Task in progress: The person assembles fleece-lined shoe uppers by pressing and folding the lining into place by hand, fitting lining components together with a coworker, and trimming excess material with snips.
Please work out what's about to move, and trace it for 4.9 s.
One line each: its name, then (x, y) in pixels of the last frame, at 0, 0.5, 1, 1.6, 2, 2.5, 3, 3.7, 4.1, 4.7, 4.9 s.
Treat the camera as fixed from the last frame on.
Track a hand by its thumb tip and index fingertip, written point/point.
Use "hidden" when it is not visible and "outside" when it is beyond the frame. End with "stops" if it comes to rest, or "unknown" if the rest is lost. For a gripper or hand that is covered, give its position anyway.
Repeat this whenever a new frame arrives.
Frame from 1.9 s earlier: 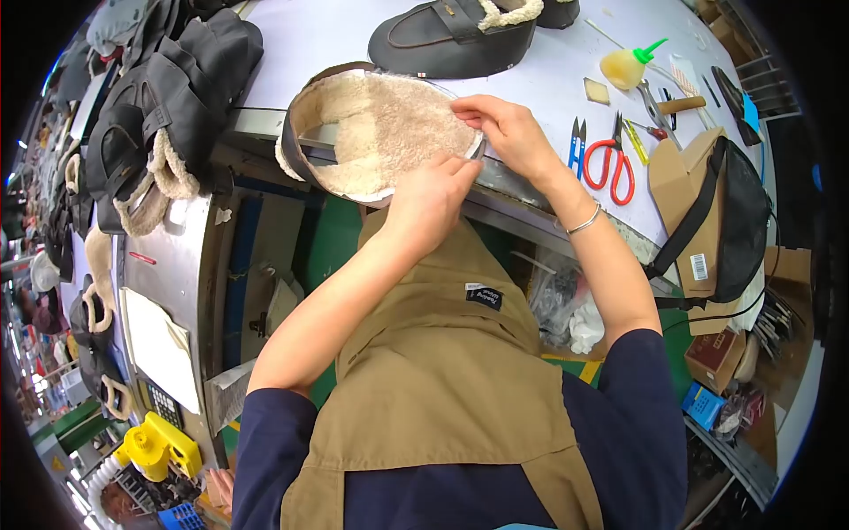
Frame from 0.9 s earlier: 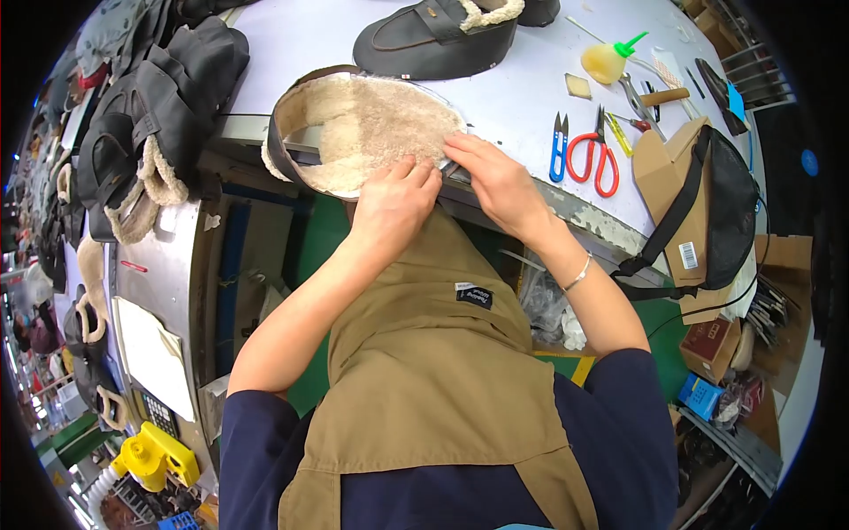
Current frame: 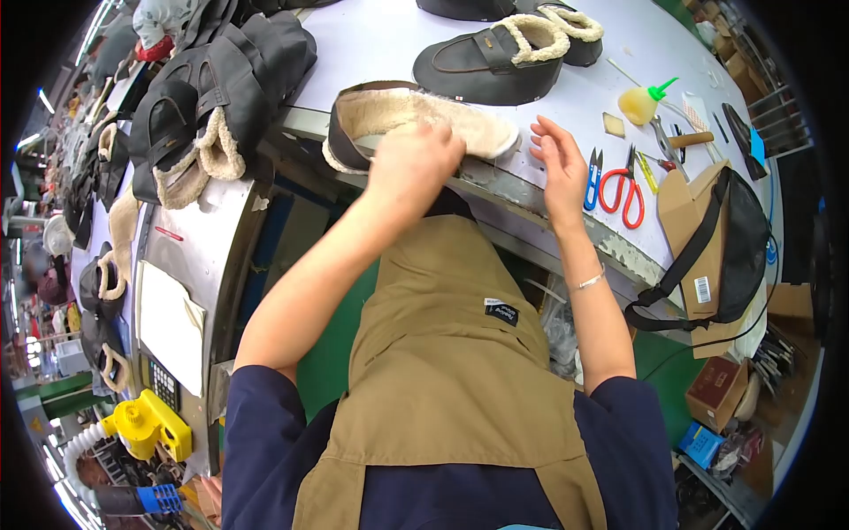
black fleece-lined shoe upper: (414, 126) (462, 196) (456, 192) (448, 189) (445, 190) (451, 191) (466, 200) (450, 210) (448, 197) (452, 204) (452, 207)
left hand: (447, 156)/(446, 149) (395, 165)/(412, 178) (418, 158)/(414, 174) (400, 159)/(409, 177) (401, 156)/(412, 168) (409, 144)/(423, 144) (430, 152)/(441, 144) (407, 188)/(414, 182) (402, 178)/(397, 171) (450, 164)/(439, 147) (440, 153)/(439, 153)
right hand: (546, 137)/(539, 120) (535, 142)/(516, 146) (513, 155)/(527, 166) (468, 191)/(449, 156) (459, 187)/(436, 156) (460, 106)/(458, 98) (439, 110)/(450, 127) (434, 114)/(441, 125) stops

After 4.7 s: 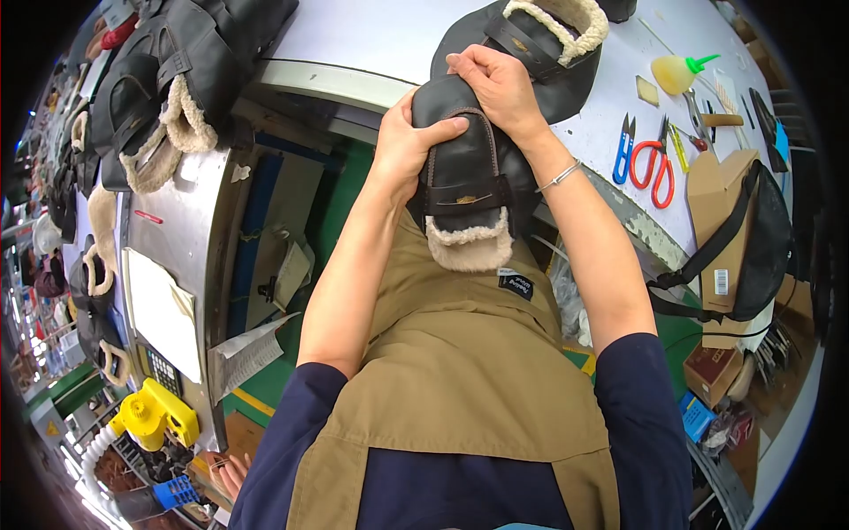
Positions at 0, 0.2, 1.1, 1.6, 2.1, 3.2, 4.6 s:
black fleece-lined shoe upper: (467, 170) (467, 173) (457, 166) (461, 166) (461, 168) (451, 180) (435, 195)
left hand: (466, 123)/(452, 101) (454, 109)/(451, 107) (439, 86)/(446, 97) (438, 87)/(441, 97) (436, 87)/(436, 98) (402, 160)/(417, 163) (401, 190)/(403, 188)
right hand: (449, 60)/(453, 73) (450, 60)/(453, 71) (489, 140)/(459, 114) (500, 155)/(474, 136) (499, 161)/(468, 157) (484, 108)/(480, 82) (486, 104)/(480, 80)

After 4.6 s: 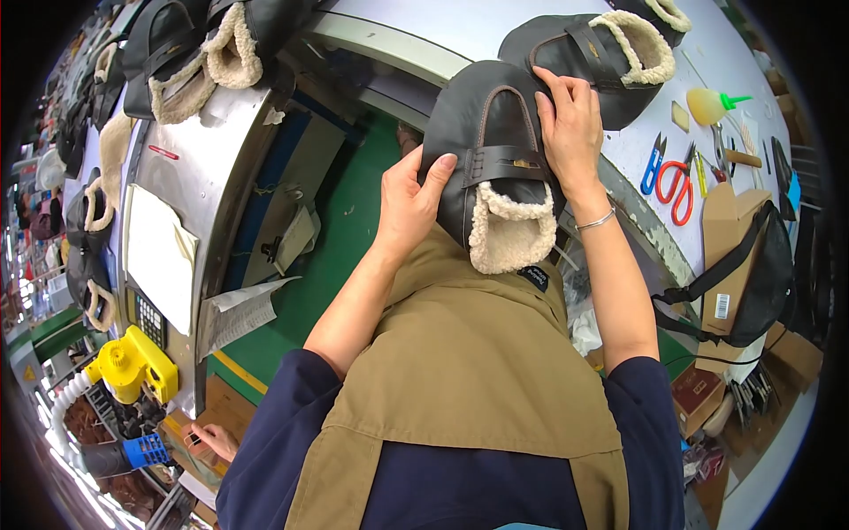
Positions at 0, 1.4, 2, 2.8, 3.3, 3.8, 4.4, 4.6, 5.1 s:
black fleece-lined shoe upper: (494, 162) (451, 7) stops
black fleece-lined shoe upper: (586, 64) (595, 71) (568, 67) (575, 42) (573, 41) stops
small beige rubber block: (681, 117) (681, 117) (681, 117) (679, 113) (626, 105) (620, 105) (580, 118) (620, 103) (596, 106)
left hand: (455, 153)/(452, 155) (480, 49)/(490, 40) (558, 91)/(572, 100) (569, 59)/(581, 64) (575, 58)/(581, 70) (574, 59)/(576, 74) (571, 62)/(567, 75) stops
right hand: (542, 94)/(540, 70) (606, 111)/(624, 105) (629, 61)/(613, 71) (682, 125)/(684, 104) (619, 110)/(625, 116) (611, 106)/(623, 123) (577, 121)/(584, 131) (603, 109)/(609, 119) (585, 108)/(592, 120)

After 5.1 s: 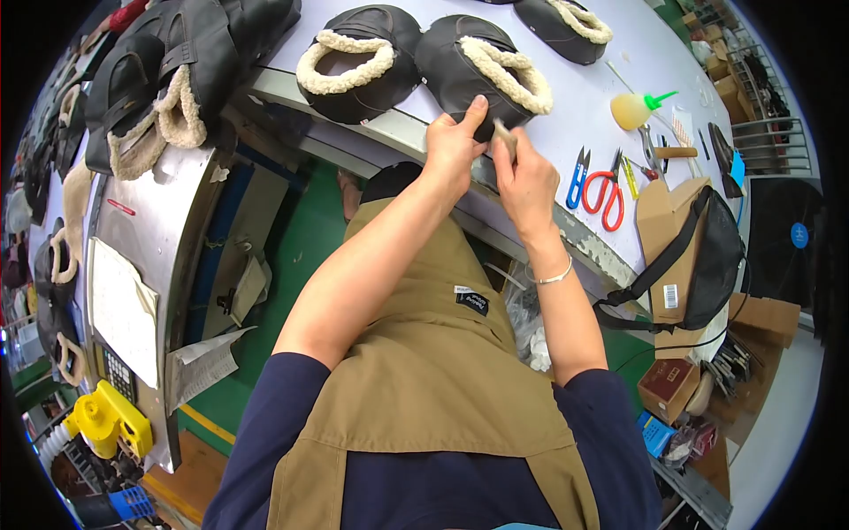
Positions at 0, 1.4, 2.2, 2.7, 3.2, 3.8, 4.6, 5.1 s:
black fleece-lined shoe upper: (482, 74) (480, 77) (461, 112) (441, 124) (439, 126) (455, 143) (473, 165) (464, 172)
small beige rubber block: (505, 136) (566, 135) (536, 112) stops
left hand: (480, 94)/(484, 106) (456, 92)/(477, 103) (407, 127)/(432, 117) (382, 146)/(406, 138) (379, 149)/(404, 142) (403, 174)/(426, 178) (404, 176)/(411, 169) (412, 159)/(424, 161)
right hand: (498, 139)/(506, 149) (563, 132)/(567, 140) (498, 164)/(482, 146) (487, 114)/(482, 109) (499, 107)/(482, 108) (525, 99)/(509, 99) (540, 122)/(520, 118) (514, 124)/(505, 124)

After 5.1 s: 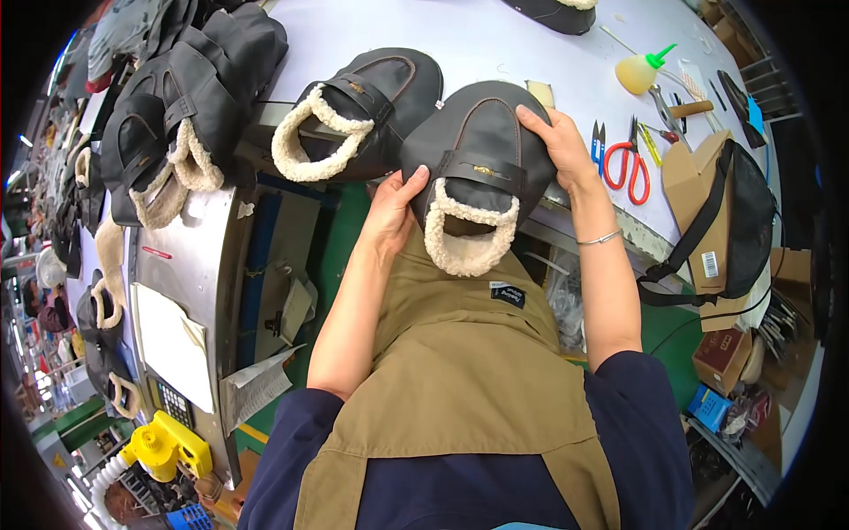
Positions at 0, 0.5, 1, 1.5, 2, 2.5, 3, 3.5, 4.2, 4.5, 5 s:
black fleece-lined shoe upper: (361, 113) (361, 113) (361, 113) (361, 113) (361, 113) (361, 113) (361, 113) (361, 113) (361, 113) (345, 129) (341, 142)
black fleece-lined shoe upper: (478, 170) (462, 166) (459, 158) (448, 160) (453, 170) (450, 185) (450, 185) (449, 188) (450, 178) stops
left hand: (423, 166)/(436, 166) (418, 196)/(408, 172) (491, 172)/(489, 137) (489, 169)/(486, 137) (407, 189)/(414, 178) (395, 163)/(419, 165) (391, 156)/(415, 153) (406, 169)/(415, 163) (370, 200)/(368, 203) (366, 195)/(351, 181) (432, 233)/(370, 171)
right hand: (517, 113)/(509, 113) (509, 134)/(521, 113) (508, 134)/(492, 120) (509, 139)/(486, 119) stops

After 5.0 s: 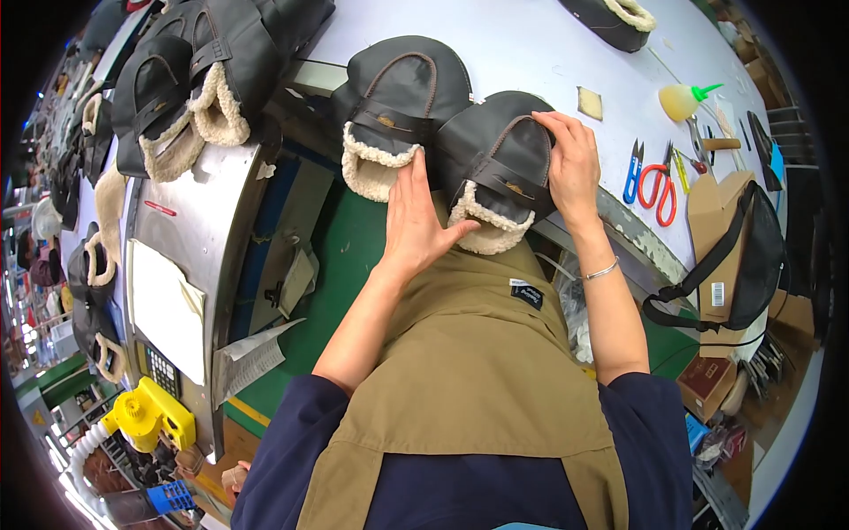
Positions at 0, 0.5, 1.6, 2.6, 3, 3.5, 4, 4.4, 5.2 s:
black fleece-lined shoe upper: (398, 111) (436, 90) (496, 138) (514, 182) (541, 227) (535, 236) (540, 239) (532, 245) (519, 267)
black fleece-lined shoe upper: (496, 167) (506, 161) (351, 151) (368, 159) (405, 166) (425, 162) (431, 176) (438, 177) (426, 201)
left hand: (468, 222)/(416, 149) (466, 160)/(445, 94) (401, 192)/(428, 154) (412, 227)/(436, 191) (444, 231)/(465, 207) (455, 234)/(477, 201) (453, 238)/(466, 210) (448, 236)/(432, 174) (443, 252)/(446, 199)
right hand: (561, 143)/(542, 117) (578, 135)/(569, 116) (546, 116)/(539, 120) (535, 84)/(532, 84) (470, 61)/(474, 63) (449, 34)/(450, 35) (408, 64)/(409, 46) (390, 89)/(394, 73) (352, 115)/(335, 96)

